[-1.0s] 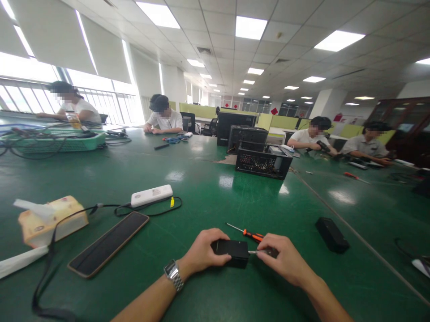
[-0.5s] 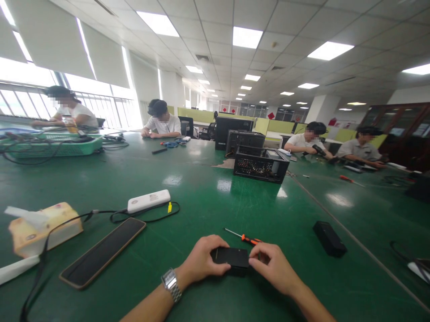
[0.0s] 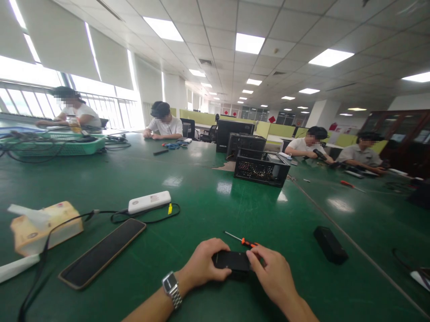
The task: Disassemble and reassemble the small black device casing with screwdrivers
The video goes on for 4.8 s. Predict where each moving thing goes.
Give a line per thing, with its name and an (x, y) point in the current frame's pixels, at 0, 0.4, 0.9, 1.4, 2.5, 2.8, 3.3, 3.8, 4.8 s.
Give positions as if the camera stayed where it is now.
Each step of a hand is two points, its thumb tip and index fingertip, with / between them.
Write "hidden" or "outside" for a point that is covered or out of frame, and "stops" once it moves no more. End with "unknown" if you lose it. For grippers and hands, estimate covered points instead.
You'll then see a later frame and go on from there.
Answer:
small black device casing: (232, 262) (234, 262) (234, 261) (235, 261) (232, 264) (233, 264) (230, 258) (300, 230) (300, 229)
left hand: (227, 273)/(230, 257) (229, 274)/(231, 257) (229, 274)/(231, 256) (230, 274)/(230, 257) (230, 277)/(232, 257) (229, 276)/(231, 257) (230, 265)/(228, 246) (219, 243)/(220, 240) (220, 245)/(222, 243)
right hand: (248, 253)/(248, 261) (243, 256)/(244, 248) (241, 259)/(241, 255) (240, 259)/(240, 254) (256, 252)/(264, 271) (248, 259)/(250, 260) (242, 267)/(234, 249) (301, 228)/(305, 227) (295, 225)/(301, 228)

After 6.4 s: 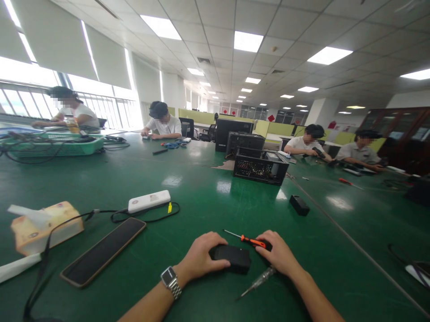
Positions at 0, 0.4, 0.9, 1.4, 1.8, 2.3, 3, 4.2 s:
small black device casing: (232, 259) (222, 242) (222, 243) (227, 247) stops
orange and black screwdriver: (249, 240) (263, 230) (263, 234) (263, 228) (245, 220) (240, 227) (238, 230) (240, 234)
left hand: (229, 265)/(228, 248) (221, 249)/(220, 237) (222, 249)/(220, 237) (230, 260)/(222, 240) (229, 260)/(223, 244) (229, 261)/(222, 244) (228, 262)/(223, 244) (227, 257)/(229, 241)
right hand: (258, 247)/(255, 241) (273, 231)/(268, 228) (273, 234)/(270, 230) (270, 224)/(269, 228) (245, 209)/(247, 217) (242, 213)/(243, 221) (236, 217)/(240, 226) (249, 225)/(240, 222)

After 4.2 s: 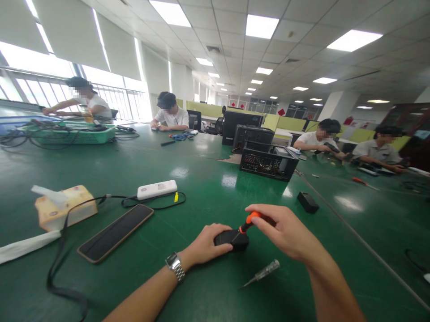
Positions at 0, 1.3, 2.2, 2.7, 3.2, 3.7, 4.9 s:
clear-handled tester screwdriver: (262, 273) (263, 239) (263, 243) (263, 241) (266, 241) (268, 238) (263, 249)
left hand: (231, 248)/(233, 232) (226, 246)/(228, 231) (227, 251)/(230, 237) (227, 252)/(230, 237) (229, 255)/(233, 241) stops
right hand: (255, 218)/(246, 214) (266, 246)/(268, 248) (269, 245)/(266, 246) (270, 244)/(266, 243) (277, 240)/(273, 230) (274, 234)/(276, 226) (270, 239)/(277, 253)

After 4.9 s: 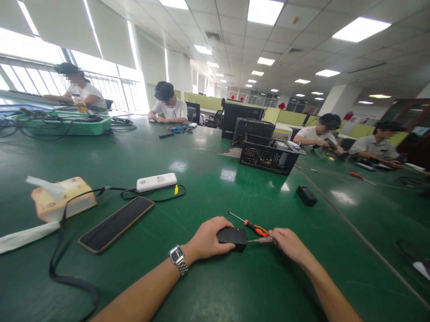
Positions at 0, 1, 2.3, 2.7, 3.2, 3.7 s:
small black device casing: (232, 238) (233, 234) (235, 233) (235, 237) (229, 240) (322, 225)
clear-handled tester screwdriver: (263, 240) (257, 239) (258, 252) (256, 257) stops
left hand: (231, 247)/(234, 231) (231, 244)/(232, 230) (231, 244)/(232, 225) (233, 247)/(235, 217) (231, 257)/(229, 206) (226, 228)/(227, 209)
right hand: (269, 231)/(276, 244) (250, 237)/(249, 240) (260, 234)/(267, 247) (255, 238)/(253, 232) (234, 245)/(226, 228) (323, 217)/(325, 215)

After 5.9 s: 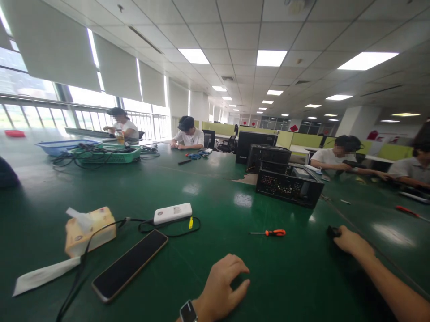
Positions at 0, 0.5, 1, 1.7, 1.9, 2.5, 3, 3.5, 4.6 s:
small black device casing: hidden (254, 279) (255, 282) (262, 298) stops
orange and black screwdriver: (271, 233) (271, 233) (277, 229) (302, 274) (304, 278) (304, 279) (304, 278) (307, 279) (305, 288)
left hand: (246, 282)/(251, 277) (255, 301)/(255, 267) (250, 290)/(251, 271) (257, 304)/(256, 281) stops

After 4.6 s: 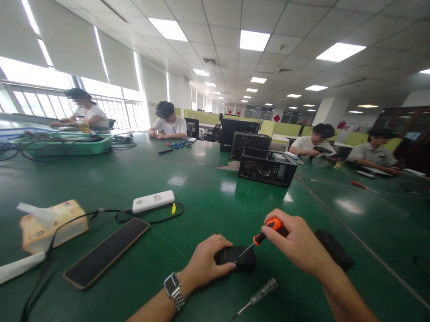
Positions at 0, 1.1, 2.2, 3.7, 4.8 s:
orange and black screwdriver: (260, 237) (257, 239) (255, 241) (262, 241) (258, 255)
clear-handled tester screwdriver: (258, 296) (258, 296) (258, 296) (258, 296) (261, 257)
left hand: (234, 267)/(234, 251) (234, 267)/(234, 251) (234, 268)/(234, 252) (233, 267)/(234, 251) (225, 257)/(226, 245)
right hand: (265, 226)/(268, 229) (262, 230)/(264, 234) (259, 233)/(262, 236) (277, 235)/(267, 230) (268, 261)/(267, 263)

